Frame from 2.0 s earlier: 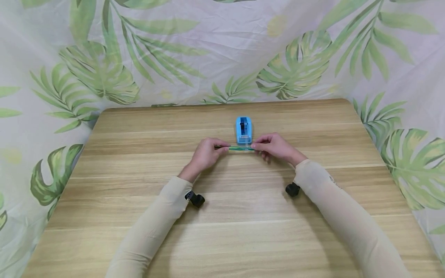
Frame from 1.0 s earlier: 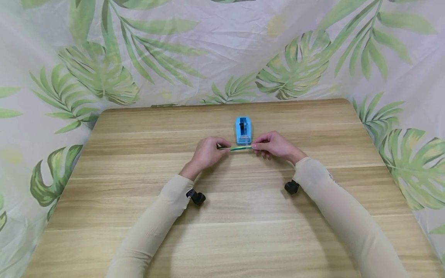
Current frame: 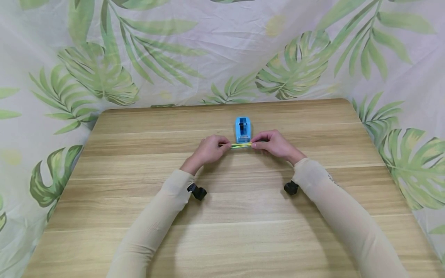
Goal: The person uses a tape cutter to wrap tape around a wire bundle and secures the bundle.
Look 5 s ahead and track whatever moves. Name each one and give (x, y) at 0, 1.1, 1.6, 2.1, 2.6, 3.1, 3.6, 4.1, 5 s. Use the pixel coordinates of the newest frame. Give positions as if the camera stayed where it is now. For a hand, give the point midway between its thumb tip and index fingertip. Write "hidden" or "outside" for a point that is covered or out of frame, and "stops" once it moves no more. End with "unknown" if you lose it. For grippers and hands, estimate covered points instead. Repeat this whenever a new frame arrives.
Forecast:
left hand: (223, 146) (222, 143) (222, 143) (222, 141) (224, 141) (231, 138) stops

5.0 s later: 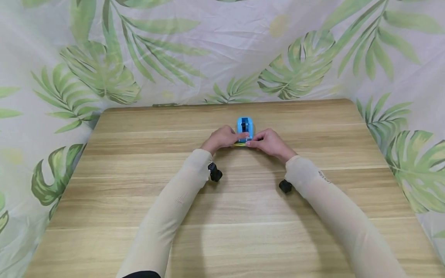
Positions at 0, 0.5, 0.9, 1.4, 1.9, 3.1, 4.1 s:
green and yellow wire bundle: (242, 145) (241, 148) (242, 147) (240, 149) (241, 150) (240, 151) (239, 154)
left hand: (231, 138) (232, 139) (228, 136) (218, 150) stops
right hand: (240, 146) (239, 149) (242, 147) (241, 150) (243, 150) (239, 151) (238, 156)

